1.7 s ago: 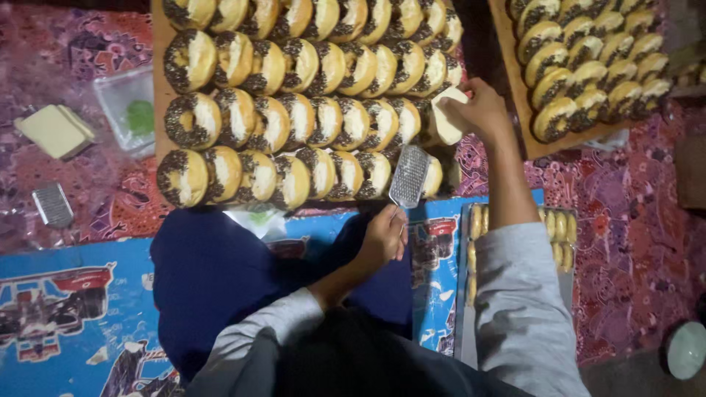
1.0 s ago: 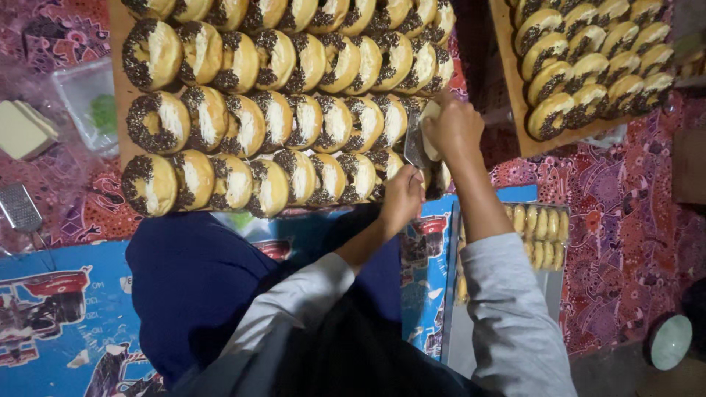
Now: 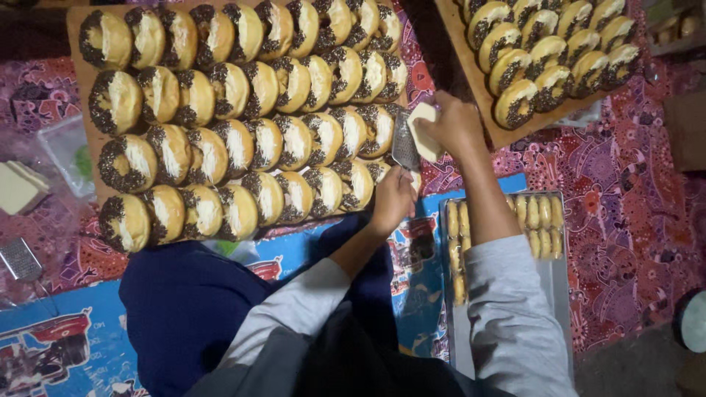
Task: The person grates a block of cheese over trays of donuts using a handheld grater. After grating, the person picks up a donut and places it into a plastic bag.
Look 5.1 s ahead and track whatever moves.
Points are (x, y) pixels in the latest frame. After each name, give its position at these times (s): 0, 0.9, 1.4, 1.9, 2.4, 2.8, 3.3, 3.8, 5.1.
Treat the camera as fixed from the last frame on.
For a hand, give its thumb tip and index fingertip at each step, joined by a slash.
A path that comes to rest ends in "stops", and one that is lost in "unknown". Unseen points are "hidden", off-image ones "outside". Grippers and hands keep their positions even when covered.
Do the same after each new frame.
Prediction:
block of cheese: (424, 130) (409, 128) (449, 164) (423, 189) (416, 175) (425, 172) (438, 183) (264, 208) (141, 213)
small metal hand grater: (404, 141) (401, 168) (420, 225) (404, 187) (403, 191) (402, 241) (332, 239) (111, 264) (15, 258)
left hand: (406, 176)/(412, 181) (403, 201)/(403, 207) (410, 258)/(413, 265) (403, 221)/(403, 230) (405, 227)/(403, 234) (388, 276)/(391, 285) (323, 284)/(328, 284) (145, 305)/(164, 295) (19, 281)/(4, 280)
right hand: (417, 124)/(430, 104) (406, 119)/(416, 102) (442, 153)/(456, 137) (419, 178)/(430, 163) (417, 164)/(428, 153) (421, 160)/(433, 148) (439, 183)/(441, 169) (278, 218)/(275, 186) (127, 223)/(149, 196)

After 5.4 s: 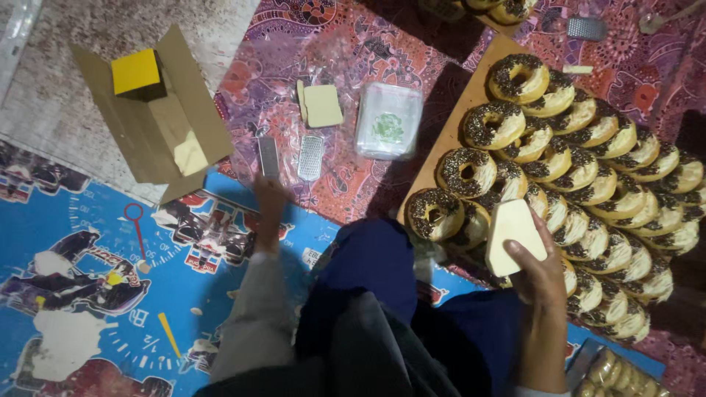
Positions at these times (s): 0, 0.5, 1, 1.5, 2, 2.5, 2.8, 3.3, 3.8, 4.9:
block of cheese: (514, 235) (529, 227) (541, 169) (515, 145) (509, 147) (560, 145) (547, 155) (533, 151) (585, 162) (592, 167)
small metal hand grater: (268, 158) (389, 173) (482, 154) (486, 144) (481, 170) (502, 159) (511, 152) (505, 172) (527, 179) (528, 204)
left hand: (286, 186)/(283, 180) (383, 205)/(392, 200) (478, 183)/(481, 189) (485, 172)/(492, 173) (479, 193)/(481, 200) (497, 185)/(500, 188) (515, 175)/(513, 185) (507, 195)/(509, 199) (524, 203)/(524, 210) (527, 235)/(532, 238)
right hand: (509, 243)/(529, 209) (529, 237)/(540, 195) (538, 165)/(563, 138) (515, 141)/(532, 117) (513, 143)/(523, 120) (560, 139)/(576, 115) (550, 149)/(560, 127) (537, 143)/(548, 125) (587, 159)/(600, 140) (596, 163)/(614, 145)

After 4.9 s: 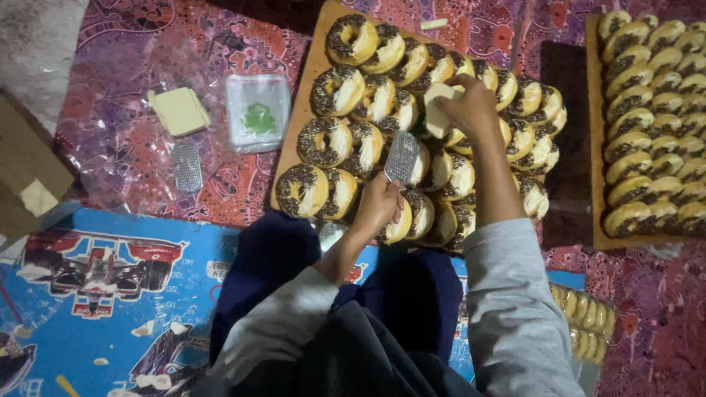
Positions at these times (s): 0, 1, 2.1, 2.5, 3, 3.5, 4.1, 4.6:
block of cheese: (439, 108) (440, 117) (465, 125) (477, 120) (509, 129) (489, 131) (520, 129) (513, 137)
small metal hand grater: (402, 157) (422, 143) (449, 131) (453, 174) (482, 131) (476, 141) (481, 175) (494, 136)
left hand: (397, 185)/(403, 187) (424, 166)/(424, 166) (455, 157)/(453, 158) (450, 197)/(450, 202) (481, 157)/(484, 159) (480, 165)/(482, 166) (478, 197)/(478, 203) (497, 162)/(499, 165)
right hand: (438, 104)/(452, 84) (441, 112)/(450, 96) (466, 117)/(477, 103) (478, 112)/(489, 98) (509, 122)/(521, 105) (487, 124)/(502, 109) (521, 125)/(535, 108) (515, 130)/(526, 112)

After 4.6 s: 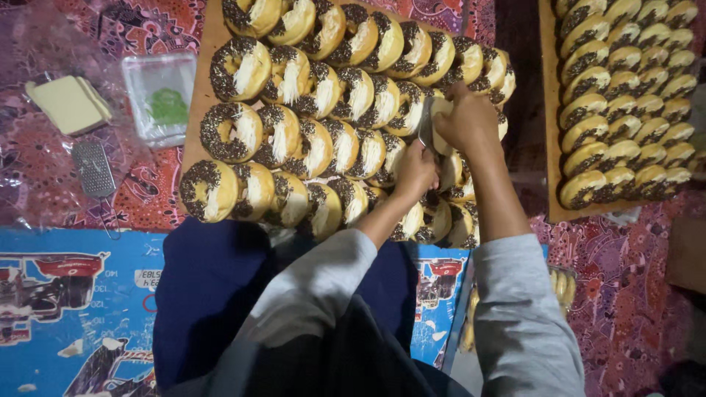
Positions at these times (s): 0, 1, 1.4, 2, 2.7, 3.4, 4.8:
block of cheese: (441, 124) (487, 115) (473, 125) (474, 116) (492, 132) (508, 119) (507, 126)
small metal hand grater: (426, 121) (447, 142) (455, 122) (454, 156) (474, 128) (473, 164) (487, 163)
left hand: (431, 150)/(434, 153) (443, 166)/(445, 173) (458, 148)/(459, 154) (448, 182)/(450, 186) (477, 153)/(477, 162) (463, 189)/(466, 193) (480, 190)/(481, 192)
right hand: (442, 115)/(453, 94) (485, 107)/(501, 90) (474, 117)/(485, 100) (474, 108)/(486, 91) (494, 123)/(506, 107) (511, 113)/(521, 103) (509, 118)/(517, 111)

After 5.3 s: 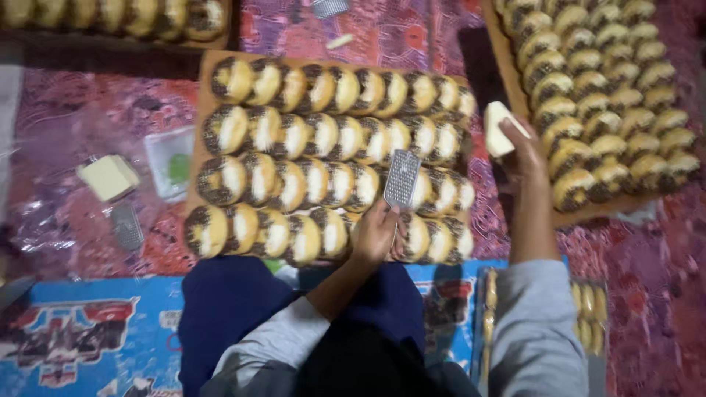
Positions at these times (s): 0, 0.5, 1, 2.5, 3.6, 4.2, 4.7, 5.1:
block of cheese: (500, 129) (274, 114) (247, 107) (287, 108) (306, 100) (316, 101) (329, 94) (331, 104)
small metal hand grater: (402, 179) (252, 123) (248, 108) (280, 114) (292, 115) (295, 118) (316, 131) (321, 107)
left hand: (396, 208)/(403, 210) (256, 150)/(264, 154) (258, 130)/(265, 135) (289, 133)/(293, 140) (296, 139)/(303, 141) (302, 141)/(306, 146) (318, 157)/(324, 159) (332, 127)/(335, 134)
right hand: (498, 125)/(503, 117) (263, 109)/(269, 86) (238, 100)/(243, 82) (280, 102)/(287, 86) (300, 96)/(306, 80) (310, 93)/(319, 82) (322, 88)/(330, 73) (326, 95)/(333, 82)

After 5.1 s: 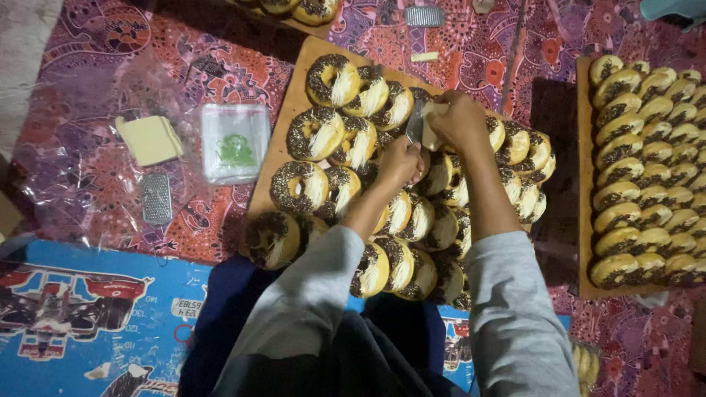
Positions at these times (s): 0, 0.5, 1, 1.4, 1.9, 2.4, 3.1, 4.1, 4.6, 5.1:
block of cheese: (432, 124) (431, 121) (464, 128) (450, 135) (446, 130) (497, 133) (467, 133) (491, 136) (509, 136) (544, 154)
small metal hand grater: (415, 120) (411, 142) (431, 140) (430, 134) (428, 164) (460, 146) (454, 142) (473, 135) (479, 169) (517, 146)
left hand: (419, 144)/(419, 152) (410, 170)/(413, 172) (424, 169)/(429, 169) (432, 162)/(434, 165) (424, 192)/(428, 192) (453, 171)/(457, 174) (459, 169)/(460, 168) (473, 162)/(476, 163) (471, 191)/(473, 195) (516, 169)/(513, 178)
right hand: (434, 114)/(440, 100) (430, 111)/(437, 104) (466, 122)/(473, 108) (451, 126)/(458, 111) (450, 120)/(456, 108) (500, 124)/(507, 112) (473, 126)/(476, 116) (496, 129)/(502, 119) (511, 129)/(516, 119) (550, 145)/(555, 136)

